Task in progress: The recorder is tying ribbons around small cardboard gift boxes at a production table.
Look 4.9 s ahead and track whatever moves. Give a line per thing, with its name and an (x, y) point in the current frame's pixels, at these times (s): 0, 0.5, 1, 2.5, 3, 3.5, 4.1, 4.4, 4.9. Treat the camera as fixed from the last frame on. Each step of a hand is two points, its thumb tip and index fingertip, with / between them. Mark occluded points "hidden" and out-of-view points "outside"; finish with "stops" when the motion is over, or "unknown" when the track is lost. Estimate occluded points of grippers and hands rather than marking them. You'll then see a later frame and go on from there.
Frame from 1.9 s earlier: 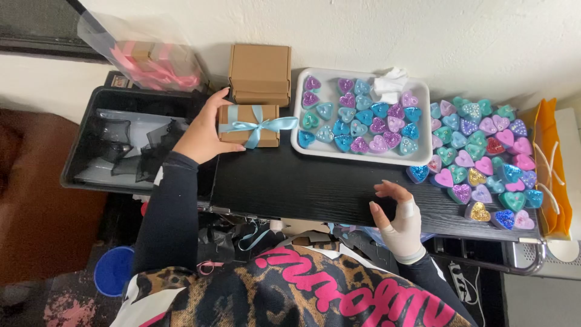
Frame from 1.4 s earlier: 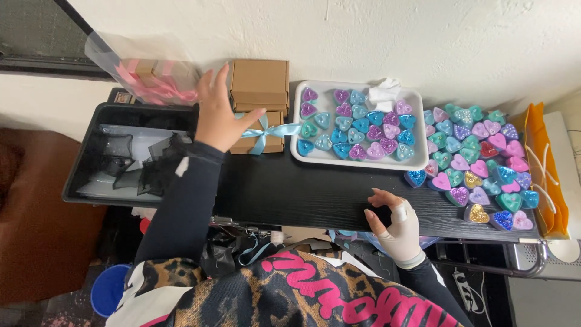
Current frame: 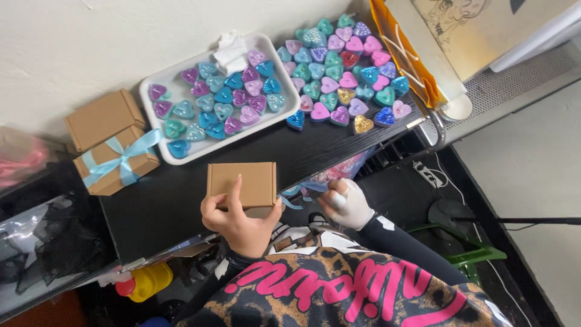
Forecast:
small cardboard gift box: (242, 185) (249, 169) stops
pink ribbon: hidden hidden hidden hidden (329, 196) (300, 226) (280, 202) (261, 211) (244, 214)
left hand: (277, 201)/(241, 179) (263, 195)/(233, 197) (325, 193)/(326, 184) (325, 193)/(330, 199) (324, 194)/(329, 204) (260, 203)/(278, 212) (73, 208)/(111, 201) (85, 232)/(134, 226) (241, 212)/(264, 208)
right hand: (321, 201)/(326, 197) (346, 160)/(360, 147) (333, 173)/(334, 163) (360, 214)/(351, 192) (341, 229)/(353, 212) (329, 212)/(326, 205) (458, 182)/(460, 181) (437, 225)/(443, 194) (278, 229)/(263, 214)

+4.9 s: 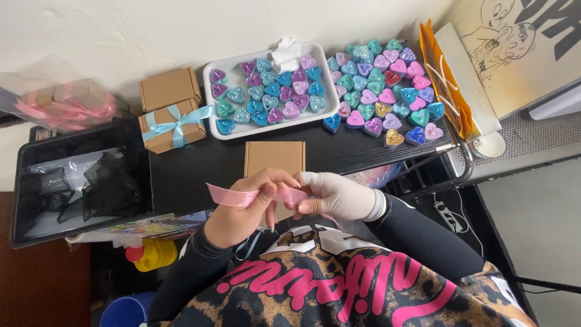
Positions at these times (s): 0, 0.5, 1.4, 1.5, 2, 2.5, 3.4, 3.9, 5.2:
small cardboard gift box: (275, 159) (275, 159) (275, 159) (275, 159) (270, 154) (271, 158) (280, 161) (281, 161) (294, 165)
pink ribbon: (272, 193) (267, 219) (303, 214) (300, 206) (291, 197) (308, 205) (313, 157) (323, 199) (325, 152)
left hand: (274, 188)/(292, 190) (206, 203)/(226, 199) (288, 215)/(284, 220) (285, 213)/(282, 217) (276, 206)/(280, 205) (245, 167)/(280, 172) (271, 161)/(272, 168) (262, 169)/(246, 174) (314, 190)/(298, 130)
right hand: (302, 212)/(288, 199) (338, 217)/(340, 210) (297, 220)/(289, 196) (293, 208)/(285, 177) (289, 184)/(288, 129) (283, 190)/(301, 131) (313, 152)/(309, 132) (285, 188)/(278, 157) (334, 135)/(313, 138)

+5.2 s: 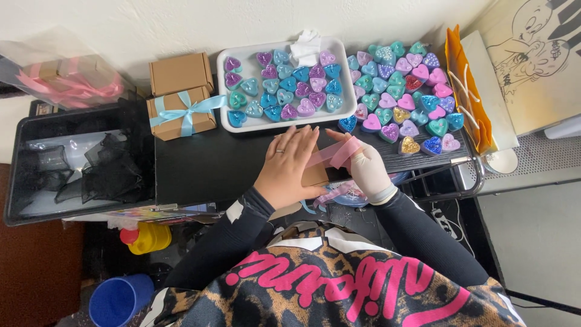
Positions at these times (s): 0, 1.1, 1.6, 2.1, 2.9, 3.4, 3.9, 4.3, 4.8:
small cardboard gift box: (307, 163) (306, 161) (309, 162) (308, 161) (310, 163) (306, 165) (313, 158) (317, 159) (313, 153)
pink ribbon: (340, 153) (353, 162) (358, 161) (360, 161) (372, 172) (327, 192) (326, 171) (321, 176) (318, 168)
left hand: (324, 191)/(314, 128) (314, 195)/(335, 155) (316, 197)/(340, 158) (315, 198)/(340, 160) (318, 197)/(337, 159) (337, 191)/(318, 144) (324, 167)/(337, 149) (325, 163)/(320, 133) (308, 151)/(297, 119)
right hand: (350, 136)/(327, 137) (382, 138)/(363, 150) (392, 134)/(378, 160) (394, 132)/(367, 146) (420, 187)/(428, 136) (302, 168)/(283, 131) (345, 155)/(344, 135) (330, 156)/(323, 118) (326, 166)/(320, 142)

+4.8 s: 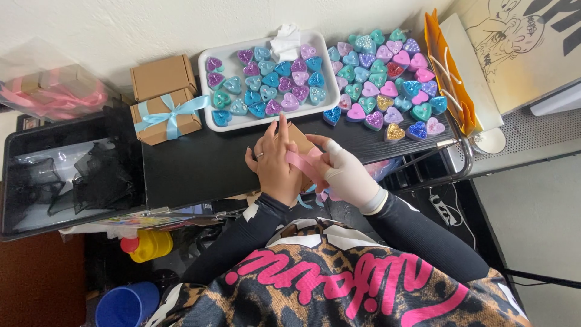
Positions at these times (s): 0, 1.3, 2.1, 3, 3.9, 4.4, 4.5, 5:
small cardboard gift box: (300, 150) (301, 153) (310, 157) (349, 164) (325, 155) (330, 151) (322, 156) (300, 166)
pink ribbon: (307, 164) (305, 160) (311, 165) (338, 170) (333, 158) (336, 155) (327, 162) (309, 172)
left hand: (296, 148)/(282, 117) (276, 155)/(269, 128) (277, 154)/(273, 130) (280, 162)/(291, 172) (344, 189)/(345, 192) (304, 175)/(313, 163) (278, 152)/(292, 138) (285, 168)/(282, 141)
right hand: (315, 162)/(308, 139) (331, 162)/(327, 157) (329, 171)/(330, 185) (390, 168)/(365, 175) (367, 152)/(338, 163) (372, 151)/(343, 154) (360, 157)/(337, 162) (329, 164)/(318, 167)

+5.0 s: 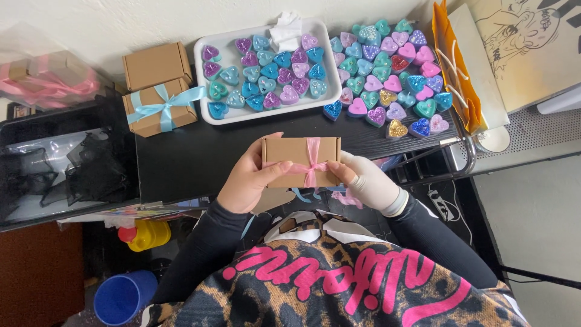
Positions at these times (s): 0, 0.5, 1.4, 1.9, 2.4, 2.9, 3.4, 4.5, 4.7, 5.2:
small cardboard gift box: (301, 162) (293, 153) (298, 144) (302, 144) (305, 146) (299, 140) stops
pink ribbon: (310, 168) (302, 156) (312, 142) (324, 141) (329, 140) (328, 140) (323, 139) (303, 149) (281, 150) (267, 151)
left hand: (287, 164)/(283, 136) (278, 154)/(274, 133) (314, 147)/(314, 130) (319, 146)/(313, 128) (324, 159)/(311, 155) (329, 151)/(323, 143) (328, 154)/(329, 145) (291, 135)/(301, 137) (224, 149)/(220, 144) (164, 145)/(182, 135)
right hand: (331, 161)/(319, 163) (319, 157)/(332, 150) (322, 148)/(327, 146) (338, 138)/(340, 143) (337, 133)/(338, 140) (326, 139)/(329, 145) (329, 143)/(332, 146) (331, 134)/(330, 140) (330, 135)/(330, 140) (335, 136)/(335, 143)

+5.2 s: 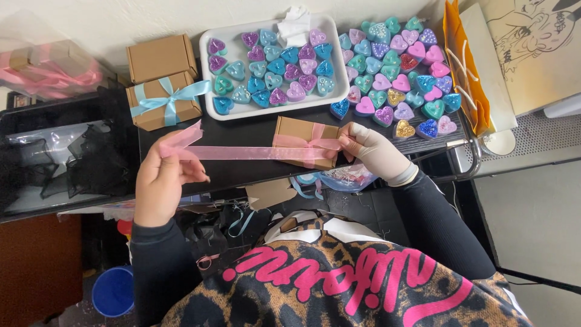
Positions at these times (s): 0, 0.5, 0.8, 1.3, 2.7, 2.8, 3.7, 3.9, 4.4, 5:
small cardboard gift box: (306, 143) (303, 142) (303, 141) (299, 148) (302, 150) (302, 151) (302, 146) (298, 149) (303, 156) (309, 153)
pink ribbon: (272, 153) (299, 142) (302, 138) (286, 145) (308, 152) (308, 152) (312, 143) (311, 141) (314, 147) (315, 141)
left hand: (167, 146)/(186, 135) (207, 83)/(220, 59) (203, 78)/(217, 45) (162, 76)/(195, 57) (299, 148)/(294, 144) (298, 150)/(298, 144) (310, 148)/(304, 145) (313, 145)/(305, 146) (320, 157)/(312, 159) (318, 151)/(308, 158)
right hand: (341, 139)/(341, 145) (340, 148)/(340, 153) (342, 150)/(344, 154) (340, 150)/(340, 155) (338, 153)/(336, 155) (337, 152)/(336, 154) (344, 135)/(340, 143) (337, 133)/(331, 141) (336, 131)/(335, 132) (317, 173)/(322, 158)

